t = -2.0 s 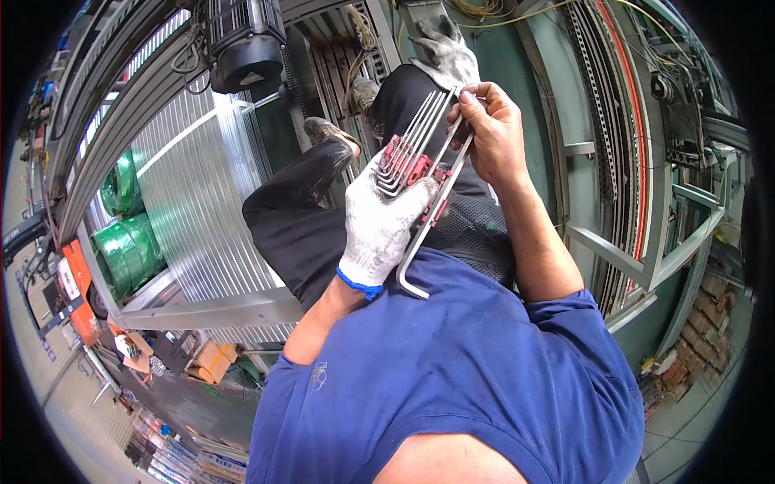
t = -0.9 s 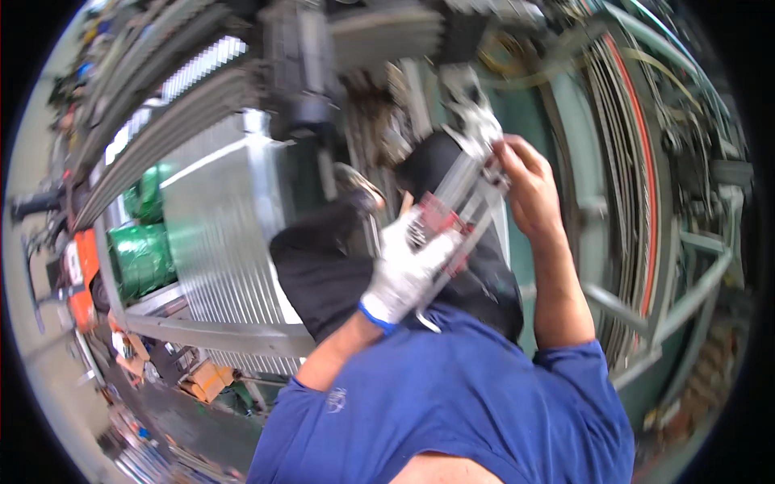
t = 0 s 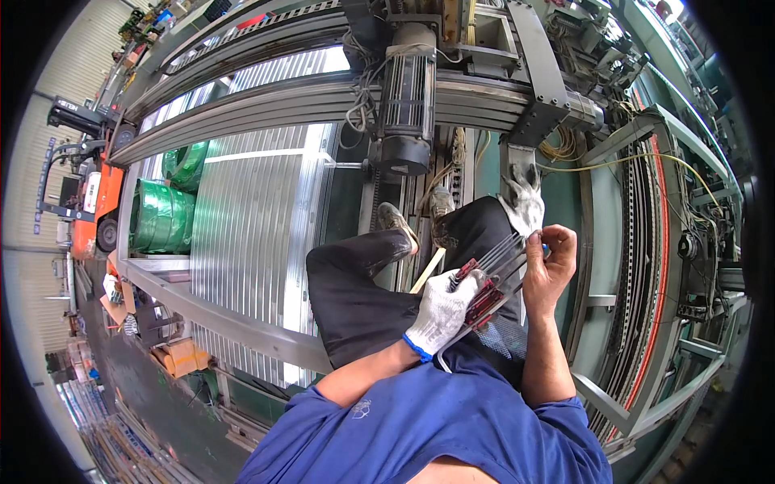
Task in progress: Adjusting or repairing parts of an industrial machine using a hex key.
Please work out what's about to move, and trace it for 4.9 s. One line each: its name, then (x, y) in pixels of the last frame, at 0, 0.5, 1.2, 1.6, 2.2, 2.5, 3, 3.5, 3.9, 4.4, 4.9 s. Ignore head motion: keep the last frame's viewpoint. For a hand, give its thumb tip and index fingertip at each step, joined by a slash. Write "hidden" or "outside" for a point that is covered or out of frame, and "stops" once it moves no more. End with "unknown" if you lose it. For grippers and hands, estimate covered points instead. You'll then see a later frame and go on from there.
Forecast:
hex key set in red holder: (481, 292) (474, 290) (512, 220) (543, 69) (530, 59) (532, 69) (536, 58) stops
long silver hex key: (506, 276) (493, 285) (593, 282) (580, 153) (573, 161) (569, 166) (562, 173) (519, 173) (482, 106) (456, 50) (458, 46)
left hand: (477, 273)/(485, 284) (469, 268)/(480, 282) (489, 191)/(510, 207) (528, 48)/(537, 54) (523, 45)/(511, 55) (527, 61)/(519, 69) (522, 71)/(504, 50) (483, 170)/(493, 178) (459, 71)/(464, 75) (459, 93)/(444, 62) (459, 90)/(444, 65)
right hand: (531, 236)/(542, 232) (529, 237)/(536, 227) (651, 257)/(656, 241) (584, 145)/(581, 140) (558, 87)/(563, 90) (564, 94)/(567, 97) (597, 132)/(590, 131) (552, 163)/(557, 149) (492, 116)/(487, 104) (461, 53)/(463, 54) (464, 51)/(462, 47)

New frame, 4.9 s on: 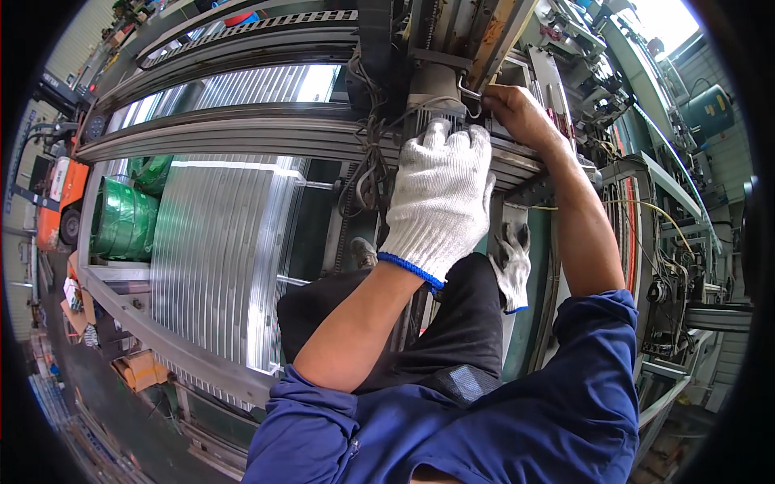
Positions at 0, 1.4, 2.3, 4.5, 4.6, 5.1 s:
left hand: (490, 170)/(478, 135) (487, 176)/(476, 139) (487, 175)/(482, 133) (466, 76)/(425, 33) (471, 77)/(428, 37) (453, 71)/(431, 42)
right hand: (485, 103)/(482, 97) (488, 97)/(481, 88) (481, 98)/(480, 93) (502, 97)/(503, 92) (500, 95)/(500, 90) (487, 100)/(495, 102)

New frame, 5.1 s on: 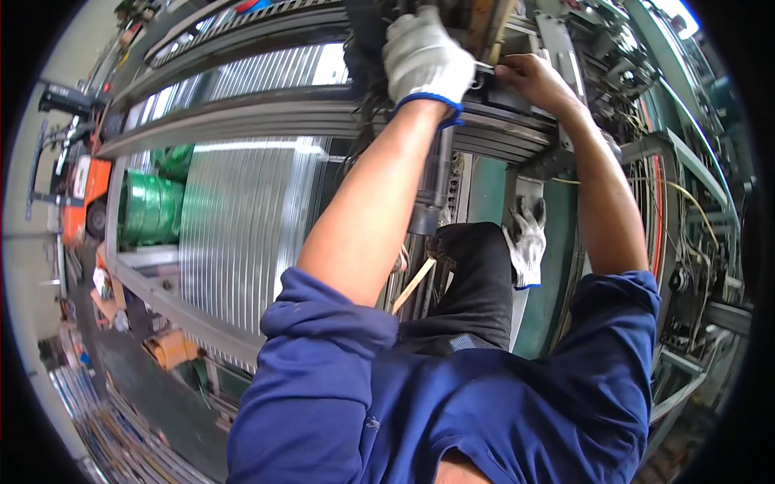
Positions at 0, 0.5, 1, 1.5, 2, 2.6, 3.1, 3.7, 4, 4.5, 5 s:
long silver hex key: (488, 67) (488, 70) (492, 70) (501, 101) (503, 110) (502, 114) (499, 113) (500, 105) (504, 80) (444, 65) (382, 58)
left hand: (455, 44)/(431, 16) (438, 43)/(405, 38) (467, 61)/(443, 83) (464, 78)/(404, 76) (471, 68)/(404, 79) (467, 74)/(411, 85) (468, 70)/(413, 82) (469, 71)/(411, 81) (450, 69)/(406, 84) (381, 76)/(396, 77) (378, 80)/(386, 79)
right hand: (496, 72)/(506, 74) (497, 74)/(506, 78) (505, 76)/(516, 82) (512, 100)/(531, 109) (508, 107)/(524, 121) (504, 111)/(521, 125) (504, 110)/(522, 126) (508, 103)/(526, 119) (529, 77)/(530, 80) (400, 57)/(402, 53) (394, 61)/(405, 61)

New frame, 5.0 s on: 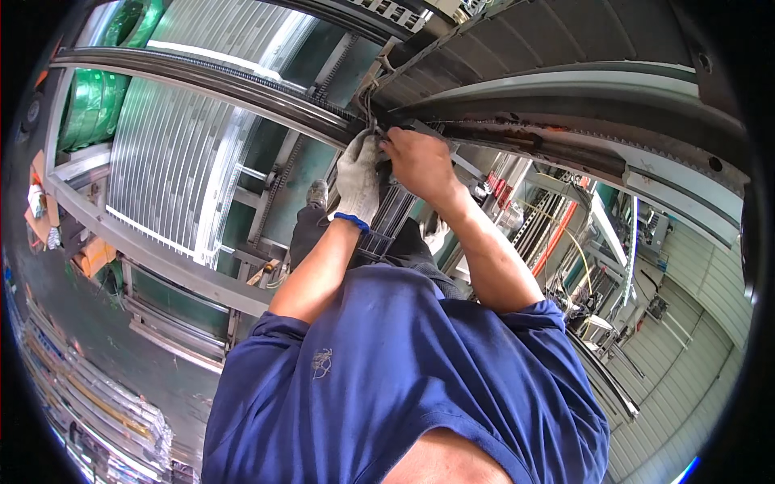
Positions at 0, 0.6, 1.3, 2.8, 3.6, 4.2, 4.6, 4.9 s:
long silver hex key: (380, 133) (416, 181) (425, 171) (451, 172) hidden hidden hidden hidden
left hand: (367, 140)/(373, 131) (393, 146)/(389, 138) (409, 148)/(393, 148) (412, 144)/(398, 131) (321, 180)/(319, 166) (321, 177)/(321, 165) (330, 153)/(330, 141) (344, 155)/(343, 136)
right hand: (388, 146)/(396, 145) (434, 196)/(430, 191) (442, 191)/(443, 188) (458, 172)/(471, 185) (362, 133)/(361, 132) (346, 136)/(343, 135) (333, 124)/(330, 115) (408, 171)/(414, 162)

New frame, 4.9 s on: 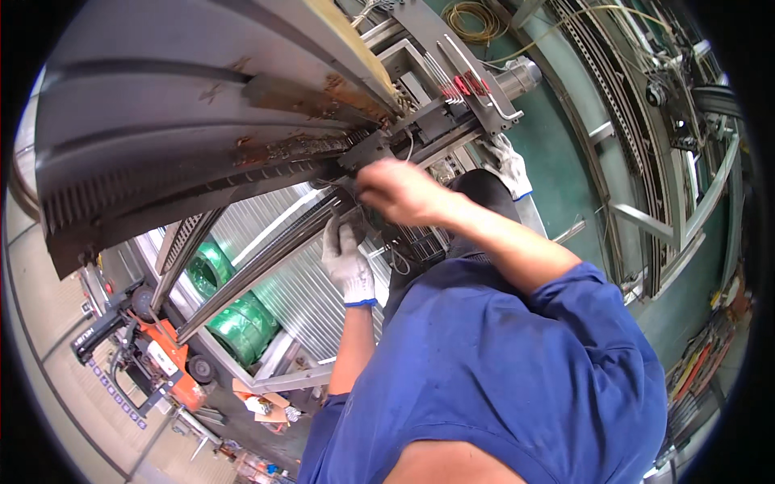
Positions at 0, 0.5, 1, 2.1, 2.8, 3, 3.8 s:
long silver hex key: hidden (429, 149) (434, 149) (453, 152) (413, 155) (414, 154) (417, 147)
left hand: (344, 226)/(335, 215) (390, 196)/(367, 171) (401, 190)/(380, 162) (405, 217)/(411, 180) (448, 221)/(459, 191) (448, 220)/(460, 190) (448, 223)/(455, 200)
right hand: (367, 195)/(364, 186) (452, 140)/(442, 141) (453, 142)/(448, 143) (472, 143)/(466, 143) (426, 143)/(422, 145) (427, 142)/(424, 146) (423, 135)/(421, 139)

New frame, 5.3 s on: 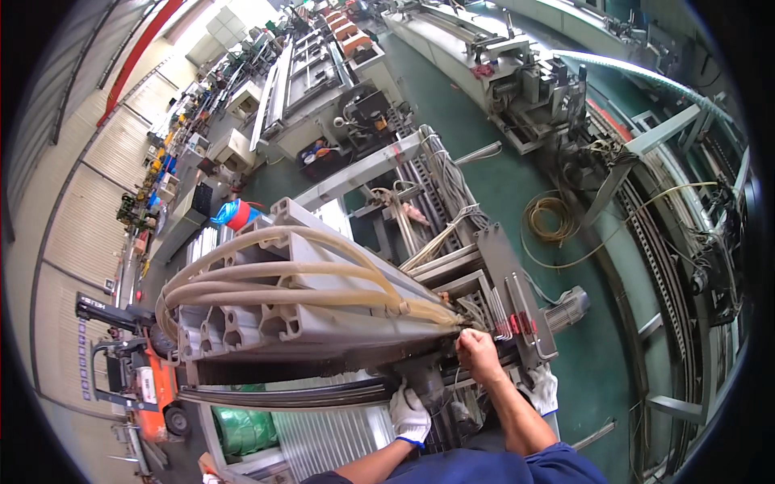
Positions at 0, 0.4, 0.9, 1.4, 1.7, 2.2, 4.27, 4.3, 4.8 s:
long silver hex key: hidden hidden (440, 367) (458, 376) (486, 392) (451, 384) hidden hidden (455, 404)
left hand: (412, 391)/(405, 381) (420, 391)/(414, 378) (413, 384)/(406, 372) (414, 386)/(407, 375) (409, 381)/(402, 371) (428, 412)/(429, 392) (468, 373)/(478, 358) (467, 373)/(477, 358) (460, 377)/(476, 356)
right hand: (461, 330)/(459, 348) (412, 354)/(424, 362) (440, 372)/(441, 365) (464, 358)/(462, 363) (484, 371)/(484, 382) (453, 399)/(452, 402) (452, 382)/(453, 381) (454, 384)/(456, 383) (457, 401)/(452, 405)

